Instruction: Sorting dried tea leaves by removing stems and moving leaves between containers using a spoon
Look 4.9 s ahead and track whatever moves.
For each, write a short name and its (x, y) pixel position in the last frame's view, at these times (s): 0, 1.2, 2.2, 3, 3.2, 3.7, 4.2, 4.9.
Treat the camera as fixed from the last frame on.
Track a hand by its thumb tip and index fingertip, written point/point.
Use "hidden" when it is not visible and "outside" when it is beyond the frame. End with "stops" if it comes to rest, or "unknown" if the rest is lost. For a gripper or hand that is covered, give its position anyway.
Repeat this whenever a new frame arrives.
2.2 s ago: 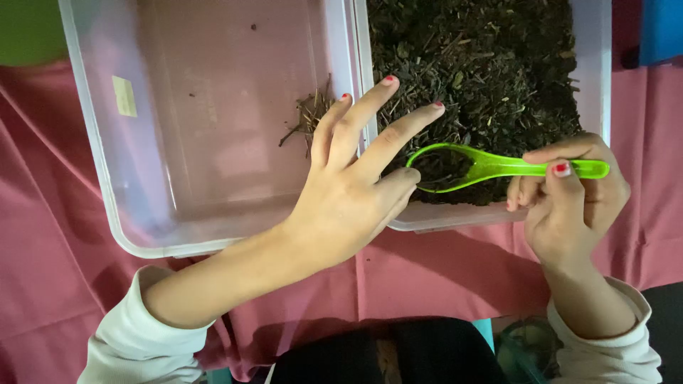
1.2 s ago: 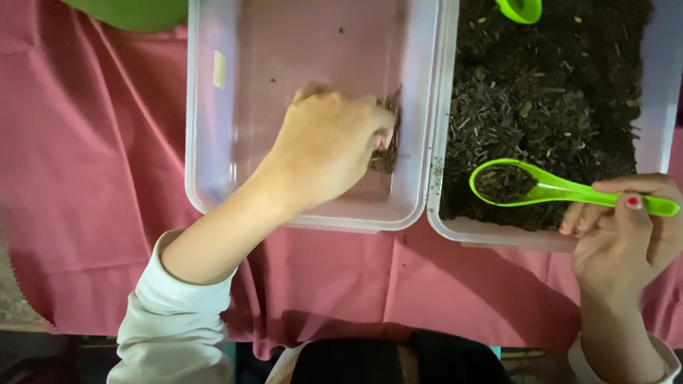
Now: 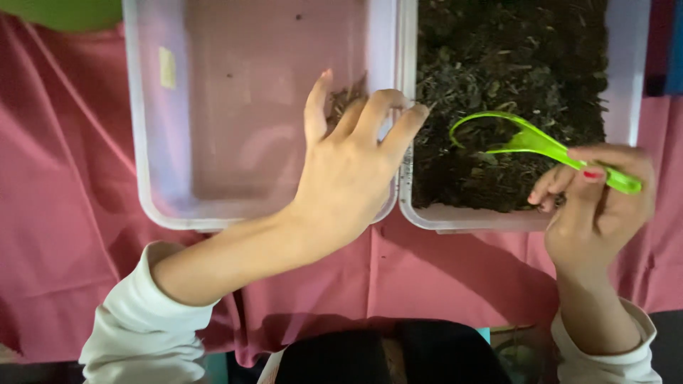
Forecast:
green plastic spoon: (539, 144) (524, 167) (525, 166) (525, 183) stops
left hand: (367, 139)/(417, 111) (433, 167)/(457, 168) (430, 178)/(452, 158) (442, 189)/(456, 173) (444, 186)/(455, 180) (441, 184)/(452, 173) (434, 171)/(438, 185) (446, 190)/(444, 196)
right hand: (590, 164)/(577, 159) (579, 161)/(551, 164) (577, 170)/(555, 165) (587, 188)/(561, 181) (588, 186)/(565, 179) (590, 187)/(565, 180) (584, 187)/(558, 180) (585, 187)/(559, 181)

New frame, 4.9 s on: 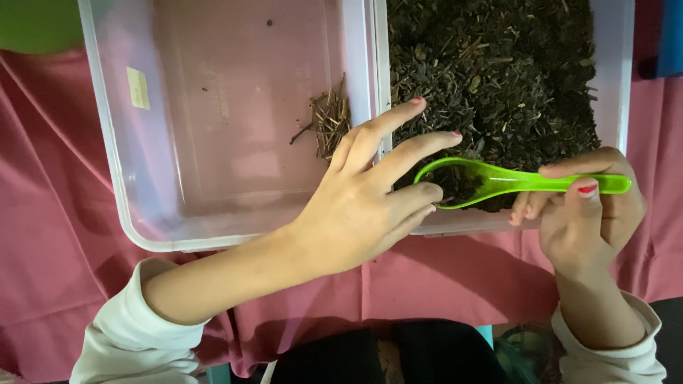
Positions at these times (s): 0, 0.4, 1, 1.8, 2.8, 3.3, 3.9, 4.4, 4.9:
short pale tea stem: (444, 201) (442, 201) (433, 199) (439, 196) (397, 161) hidden hidden hidden hidden
left hand: (432, 194)/(430, 201) (433, 187)/(426, 199) (415, 189)/(416, 197) (427, 178)/(422, 194) (370, 147)/(377, 152) (310, 136)/(315, 143) (342, 112)/(361, 112) (438, 206)/(427, 214) (427, 195)/(434, 191)
right hand: (577, 185)/(551, 177) (577, 183)/(549, 177) (580, 181)/(551, 177) (580, 178)/(550, 176) (586, 179)/(556, 176) (586, 172)/(563, 177) (581, 172)/(561, 172) (590, 173)/(555, 174) (586, 175)/(553, 175)

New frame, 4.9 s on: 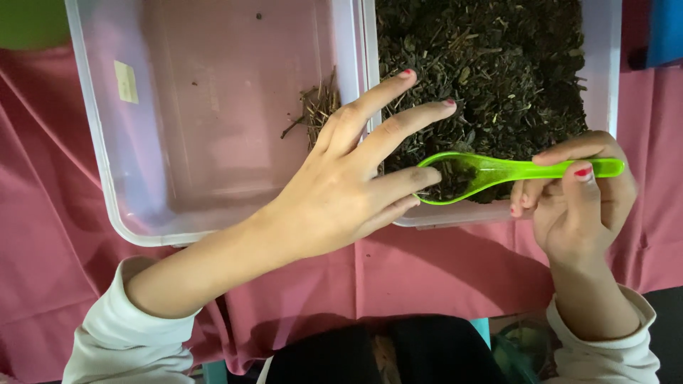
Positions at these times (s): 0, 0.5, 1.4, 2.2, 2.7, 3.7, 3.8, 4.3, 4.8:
green plastic spoon: (510, 171) (513, 171) (515, 168) (533, 112) (610, 45) (525, 145) (529, 144) (551, 143) (558, 97)
left hand: (418, 188)/(423, 182) (419, 186)/(416, 191) (412, 166)/(410, 184) (402, 174)/(392, 176) (400, 180)/(387, 184) (400, 183)/(405, 173) (401, 185)/(409, 168) stops
right hand: (574, 163)/(542, 166) (580, 162)/(548, 165) (587, 163)/(557, 163) (546, 184)/(548, 146) (606, 114)/(620, 59) (597, 112)/(554, 135) (605, 107)/(559, 133) (645, 131)/(589, 141) (604, 142)/(583, 142)

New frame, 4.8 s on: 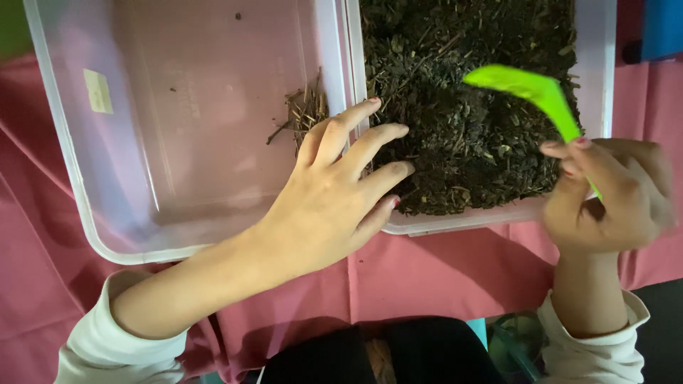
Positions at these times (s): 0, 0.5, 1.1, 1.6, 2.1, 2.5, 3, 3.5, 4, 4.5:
green plastic spoon: (550, 98) (490, 177) (530, 86) (580, 57) (479, 157) (460, 140) (447, 164) (428, 161) (446, 161) (451, 154)
left hand: (390, 193)/(402, 174) (387, 195)/(399, 174) (391, 194)/(399, 178) (388, 200)/(405, 166) (390, 202)/(398, 165) (387, 198)/(405, 152) (355, 206)/(388, 161) (361, 194)/(378, 193) (370, 192)/(375, 210) (379, 207)/(387, 204)
right hand: (596, 144)/(575, 146) (534, 190)/(529, 185) (568, 94)/(568, 94) (614, 28)/(631, 42) (531, 175)/(514, 177) (466, 181)/(463, 174) (443, 214)/(457, 210) (444, 190)/(442, 190) (472, 154)/(451, 146) (478, 133)/(458, 142)

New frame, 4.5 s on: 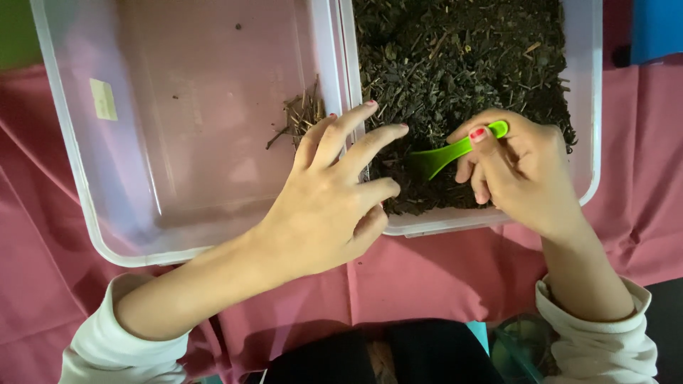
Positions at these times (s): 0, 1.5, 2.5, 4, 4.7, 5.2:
green plastic spoon: (448, 154) (463, 142) (501, 121) (484, 170) (489, 160) (492, 159)
left hand: (378, 206)/(386, 202) (377, 188)/(390, 179) (386, 181)/(400, 147) (391, 180)/(410, 190) (374, 156)/(388, 160) (292, 140)/(306, 156)
right hand: (474, 132)/(455, 141) (512, 97)/(493, 122) (568, 87)/(544, 104) (539, 126)/(508, 140) (547, 115)/(525, 131) (547, 114)/(528, 130)

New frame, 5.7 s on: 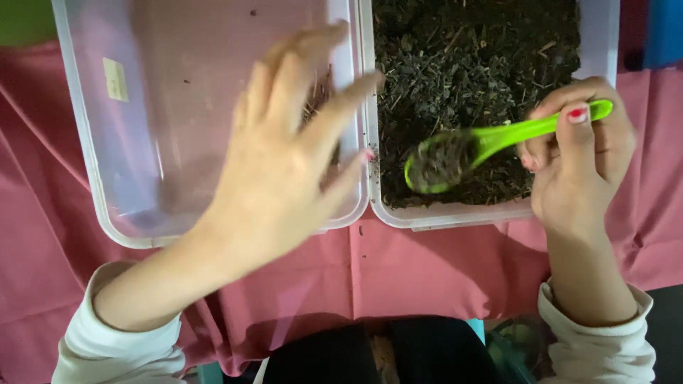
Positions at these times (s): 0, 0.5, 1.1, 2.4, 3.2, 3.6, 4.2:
green plastic spoon: (504, 135) (502, 109) (475, 66) (544, 5) outside outside (474, 66)
left hand: (365, 145)/(374, 76) (381, 179)/(399, 113) (387, 178)/(394, 98) (381, 177)/(396, 114) (376, 179)/(387, 119) (378, 179)/(390, 118) (381, 177)/(395, 125)
right hand: (572, 105)/(544, 117) (506, 163)/(483, 166) (515, 107)/(499, 93) (623, 41)/outside outside (490, 35)/outside (503, 66)/(482, 19)

